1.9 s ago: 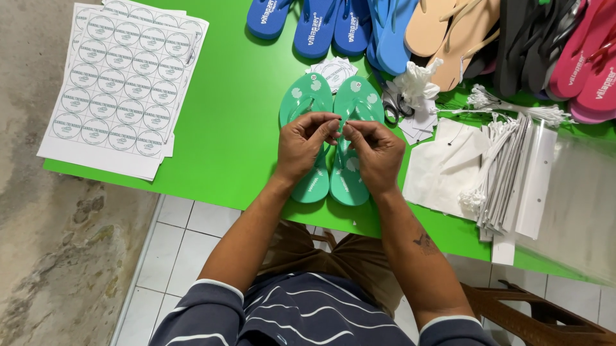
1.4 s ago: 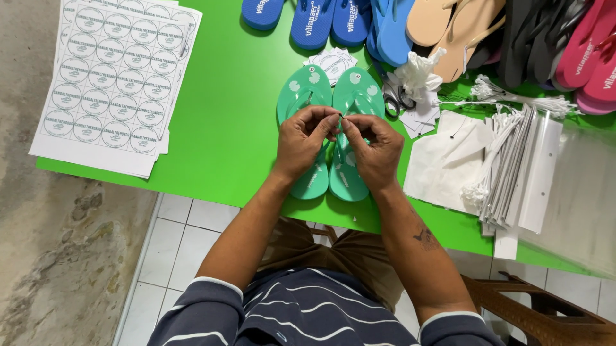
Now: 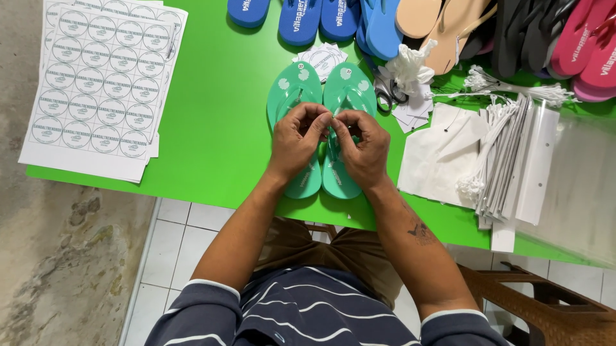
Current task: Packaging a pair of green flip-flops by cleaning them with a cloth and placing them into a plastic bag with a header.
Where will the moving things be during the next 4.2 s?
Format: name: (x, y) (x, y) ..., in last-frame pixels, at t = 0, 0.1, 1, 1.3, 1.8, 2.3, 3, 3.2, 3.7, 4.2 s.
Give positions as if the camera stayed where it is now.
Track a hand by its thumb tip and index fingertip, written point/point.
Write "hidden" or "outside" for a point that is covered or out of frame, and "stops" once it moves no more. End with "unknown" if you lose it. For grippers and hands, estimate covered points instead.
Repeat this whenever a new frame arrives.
green Daisy flip-flop: (295, 129) (295, 129) (295, 129) (295, 129) (295, 129) (289, 134) (323, 1) (319, 22) stops
green Daisy flip-flop: (346, 131) (346, 131) (346, 131) (346, 131) (346, 131) (346, 132) (372, 31) (376, 34) (371, 32) (371, 32)
clear plastic bag with white header: (573, 185) (573, 185) (573, 185) (573, 185) (573, 185) (573, 185) (573, 185) (573, 185) (584, 189) (591, 185)
left hand: (328, 113)/(328, 115) (326, 113)/(328, 115) (327, 113)/(329, 117) (324, 114)/(331, 114) (307, 122)/(309, 107) (334, 125)/(300, 89) (360, 16)/outside (355, 42)/(333, 0) (322, 163)/(306, 136) (321, 161)/(309, 136)
right hand: (335, 117)/(336, 117) (336, 117)/(336, 118) (336, 118)/(337, 117) (335, 118)/(337, 117) (387, 122)/(379, 116) (397, 182)/(394, 181) (392, 185)/(390, 185) (395, 187)/(393, 185) (519, 167)/(560, 179) (540, 167)/(556, 180)

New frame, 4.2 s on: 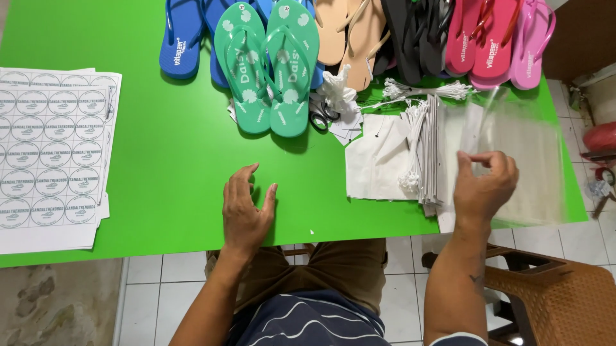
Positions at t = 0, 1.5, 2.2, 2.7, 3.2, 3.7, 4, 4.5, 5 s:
clear plastic bag with white header: (510, 159) (278, 181) (277, 214) (205, 186) (188, 193) stops
left hand: (273, 187)/(256, 167) (294, 208)/(283, 196) (227, 245)/(216, 219) (139, 203)/(90, 180) (186, 190)/(141, 159) (215, 202)/(180, 169) (216, 200)/(181, 169) (236, 147)/(219, 145) (246, 87)/(230, 87)
right hand: (462, 153)/(476, 161) (323, 215)/(333, 180) (326, 200)/(321, 194) (287, 179)/(292, 178) (236, 230)/(236, 190) (256, 224)/(254, 191) (281, 183)/(293, 161) (300, 124)/(313, 116) (302, 124)/(313, 117)

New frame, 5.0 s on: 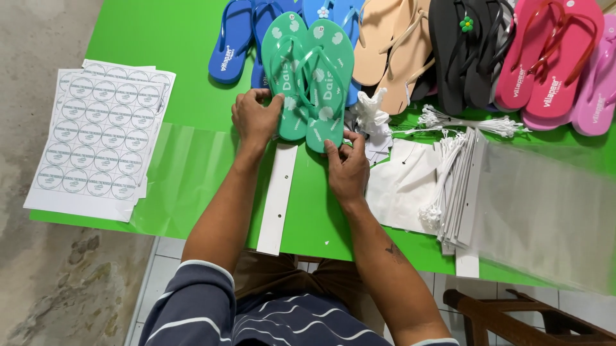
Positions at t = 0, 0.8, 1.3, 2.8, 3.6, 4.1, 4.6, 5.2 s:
green Daisy flip-flop: (287, 77) (262, 101) (252, 101) (301, 161) (327, 184) (423, 196) (378, 193) (350, 192)
green Daisy flip-flop: (327, 86) (331, 96) (315, 103) (312, 211) (330, 232) (397, 239) (357, 234) (335, 222)
left hand: (282, 97)/(268, 95) (297, 153)/(286, 145) (288, 157)/(271, 150) (269, 197)/(260, 177) (293, 199)/(284, 199) (293, 211)/(280, 167) (281, 203)/(268, 166) (268, 188)/(270, 161)
right hand: (327, 141)/(340, 134) (316, 151)/(328, 138) (311, 158)/(321, 145) (372, 161)/(373, 161) (385, 211)/(409, 160) (455, 248)/(495, 210) (409, 240)/(449, 203) (381, 235)/(424, 204)

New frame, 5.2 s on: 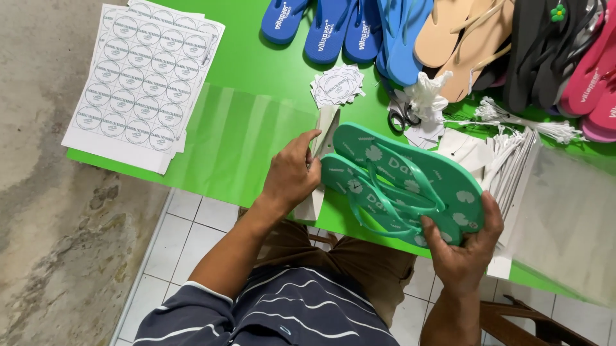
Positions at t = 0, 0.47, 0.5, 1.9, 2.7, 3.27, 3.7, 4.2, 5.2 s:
green Daisy flip-flop: (408, 173) (383, 154) (380, 153) (366, 141) (325, 134) (320, 130) (320, 134) (318, 132) (308, 137)
green Daisy flip-flop: (385, 202) (362, 189) (359, 188) (339, 164) (304, 164) (312, 168) (309, 180) (306, 178) (302, 181)
clear plastic bag with white header: (252, 149) (289, 138) (290, 137) (322, 117) (326, 160) (336, 157) (334, 162) (332, 160) (325, 163)
left hand: (312, 159)/(318, 131) (351, 161)/(367, 138) (354, 162)/(369, 139) (334, 194)/(343, 164) (386, 248)/(401, 226) (308, 150)/(293, 118) (311, 149)/(294, 119) (280, 133)/(265, 105) (245, 119)/(227, 90)
right hand: (428, 222)/(487, 196) (408, 197)/(462, 161) (403, 197)/(457, 161) (386, 186)/(423, 166) (350, 171)/(382, 139) (367, 157)/(381, 149) (357, 180)/(359, 172) (356, 169)/(362, 167) (358, 184)/(375, 145)

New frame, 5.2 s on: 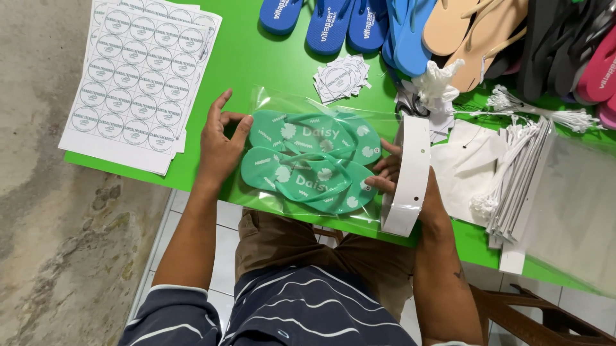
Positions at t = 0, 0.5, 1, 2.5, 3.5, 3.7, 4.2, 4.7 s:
left hand: (249, 118)/(228, 88) (271, 140)/(264, 118) (280, 144)/(264, 116) (295, 113)/(288, 92) (329, 99)/(334, 81) (329, 99)/(335, 82) (328, 97)/(338, 79) (323, 96)/(343, 75)
right hand: (367, 183)/(384, 141) (377, 170)/(378, 165) (369, 180)/(366, 168) (448, 175)/(445, 169) (424, 193)/(420, 187) (423, 196)/(420, 190) stops

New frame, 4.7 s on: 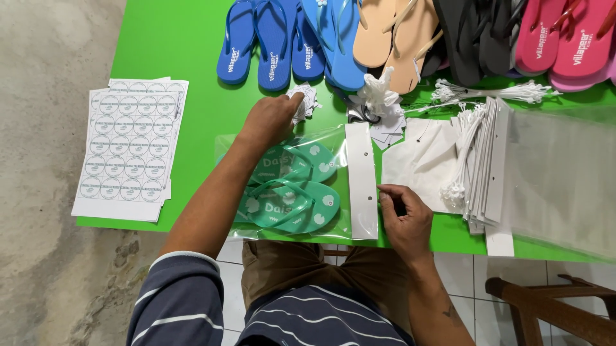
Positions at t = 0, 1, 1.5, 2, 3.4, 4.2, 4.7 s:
green Daisy flip-flop: (276, 162) (276, 162) (276, 162) (276, 162) (276, 162) (281, 177) (312, 201)
green Daisy flip-flop: (277, 207) (277, 207) (277, 207) (277, 207) (277, 207) (313, 206) (357, 203)
clear plastic bag with white header: (294, 185) (294, 185) (294, 185) (294, 185) (295, 185) (316, 177) (335, 188)
small white paper label with round logo: hidden (295, 100) (329, 136) (361, 186) (326, 178) (333, 152) (337, 150)
left hand: (284, 122)/(297, 99) (293, 102)/(295, 100) (309, 143)/(320, 139) (341, 190)/(350, 182) (269, 145)/(254, 119) (317, 103)/(315, 108) (303, 123)/(304, 128)
right hand: (386, 192)/(382, 187) (387, 190)/(381, 186) (399, 186)/(395, 180) (365, 194)/(367, 198) (364, 181)/(375, 183) (426, 139)/(404, 140) (363, 127)/(371, 128)

